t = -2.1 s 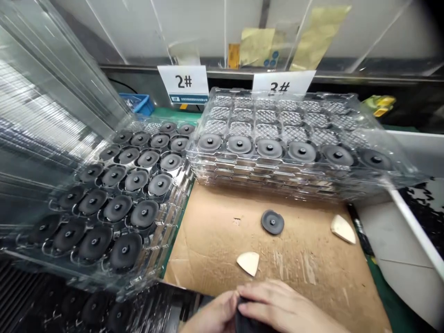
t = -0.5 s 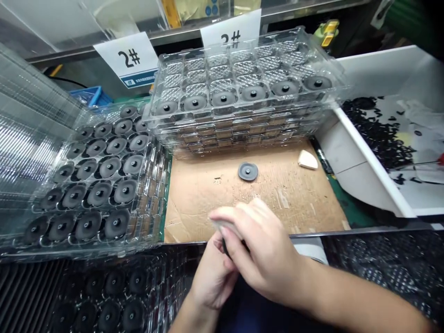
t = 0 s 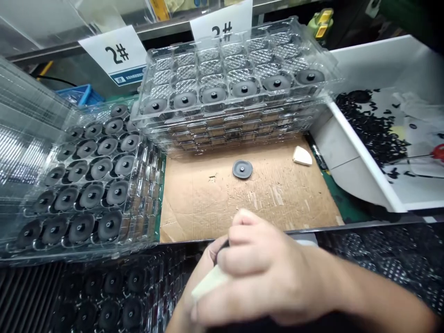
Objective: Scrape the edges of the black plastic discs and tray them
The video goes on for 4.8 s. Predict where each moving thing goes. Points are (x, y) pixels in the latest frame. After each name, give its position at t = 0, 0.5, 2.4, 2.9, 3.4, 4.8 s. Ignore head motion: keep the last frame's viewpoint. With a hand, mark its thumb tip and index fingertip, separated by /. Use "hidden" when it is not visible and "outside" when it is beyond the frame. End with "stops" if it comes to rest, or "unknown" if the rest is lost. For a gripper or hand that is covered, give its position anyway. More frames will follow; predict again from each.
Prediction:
black plastic disc: (223, 248) (230, 253) (232, 237) (224, 240) (216, 242) (222, 246)
white wedge sponge: (210, 283) (255, 199) (273, 204) (206, 262) (247, 202) (219, 231)
right hand: (228, 281)/(203, 287) (252, 199)/(241, 190) (274, 210)/(261, 198) (232, 272)/(206, 271) (249, 204)/(236, 199) (242, 223)/(219, 227)

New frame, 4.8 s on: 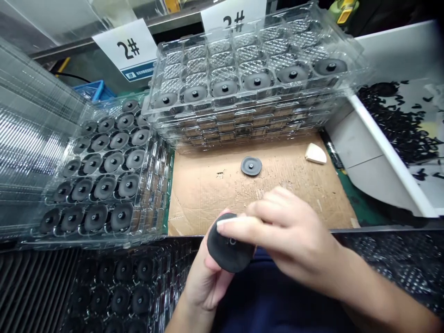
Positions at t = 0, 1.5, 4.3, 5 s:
black plastic disc: (231, 242) hidden hidden (240, 238)
white wedge sponge: (229, 227) (239, 212) (228, 219) (237, 225)
right hand: (254, 220)/(229, 223) (251, 220)/(231, 212) (255, 236)/(230, 224) (258, 238)/(233, 230)

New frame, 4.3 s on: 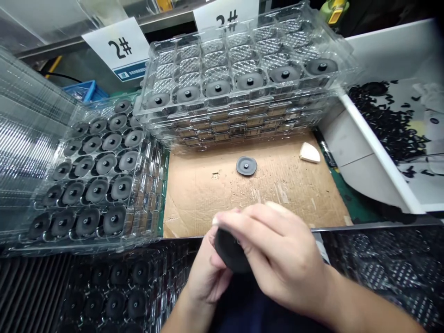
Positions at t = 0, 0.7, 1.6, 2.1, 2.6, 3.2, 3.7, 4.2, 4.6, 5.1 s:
black plastic disc: hidden (234, 241) hidden hidden (240, 258) (226, 240) (231, 251) (237, 262) (229, 252) (236, 240)
white wedge sponge: (221, 222) (230, 228) (231, 239) (222, 254) (254, 187) (266, 201) (208, 248) (228, 218) (240, 208) (240, 208)
right hand: (247, 238)/(222, 227) (251, 240)/(225, 233) (244, 251)/(221, 237) (255, 262)/(226, 265) (254, 188)/(240, 183) (259, 202)/(246, 191) (228, 258)/(205, 248) (234, 221)/(214, 221) (246, 196)/(237, 189) (264, 214)/(254, 194)

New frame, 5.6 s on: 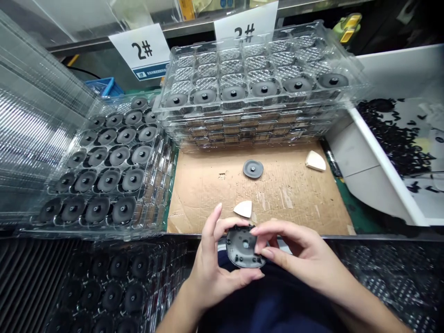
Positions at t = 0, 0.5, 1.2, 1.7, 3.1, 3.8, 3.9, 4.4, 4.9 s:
black plastic disc: (246, 246) (265, 279) (292, 264) (317, 247) (304, 257) (284, 269) (283, 266) (283, 249) (321, 251)
left hand: (259, 279)/(218, 206) (275, 323)/(245, 212) (302, 311)/(261, 206) (325, 304)/(282, 200) (305, 310)/(277, 216) (293, 320)/(270, 217) (292, 316)/(270, 216) (289, 297)/(264, 214) (317, 265)/(296, 216)
right hand: (261, 251)/(252, 237) (276, 298)/(261, 276) (301, 282)/(304, 279) (325, 270)/(324, 268) (321, 269)/(330, 258) (293, 289)/(293, 290) (292, 284)/(294, 286) (307, 263)/(302, 255) (330, 264)/(305, 250)

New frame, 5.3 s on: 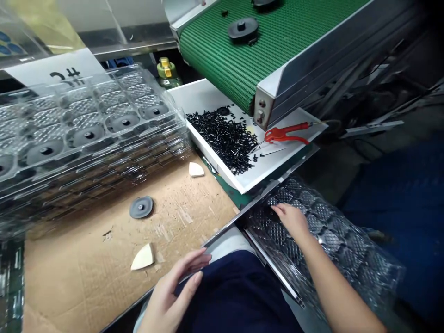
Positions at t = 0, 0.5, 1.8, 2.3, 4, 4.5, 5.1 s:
white wedge sponge: (143, 257) (143, 257) (143, 257) (143, 257) outside outside (108, 264)
black plastic disc: (243, 30) (243, 30) (219, 6) (97, 273) outside outside outside
left hand: (198, 271)/(203, 254) (154, 274)/(163, 283) (124, 264)/(129, 251) (94, 291)/(111, 263) outside/(54, 317) unknown
right hand: (269, 207)/(270, 205) (281, 198)/(280, 195) (204, 29)/outside (128, 281)/(66, 254) outside outside (102, 273)/(92, 270)

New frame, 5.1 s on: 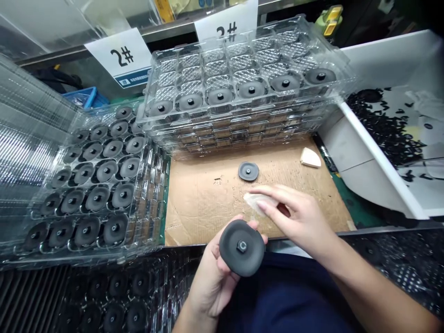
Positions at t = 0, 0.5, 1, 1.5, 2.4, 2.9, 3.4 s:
white wedge sponge: (258, 203) (261, 217) (224, 222) (242, 251) (231, 259) (224, 265) (263, 195)
black plastic disc: (241, 247) (230, 228) (229, 241) (243, 255) (251, 245) (240, 234) (229, 224)
left hand: (227, 265)/(241, 221) (215, 235)/(226, 207) (237, 244)/(235, 220) (243, 253)/(250, 220) (234, 248)/(252, 229) unknown
right hand: (257, 208)/(244, 200) (260, 215)/(251, 207) (241, 243)/(220, 233) (261, 242)/(234, 248) (267, 235)/(240, 238) (255, 264)/(231, 256) (266, 200)/(252, 193)

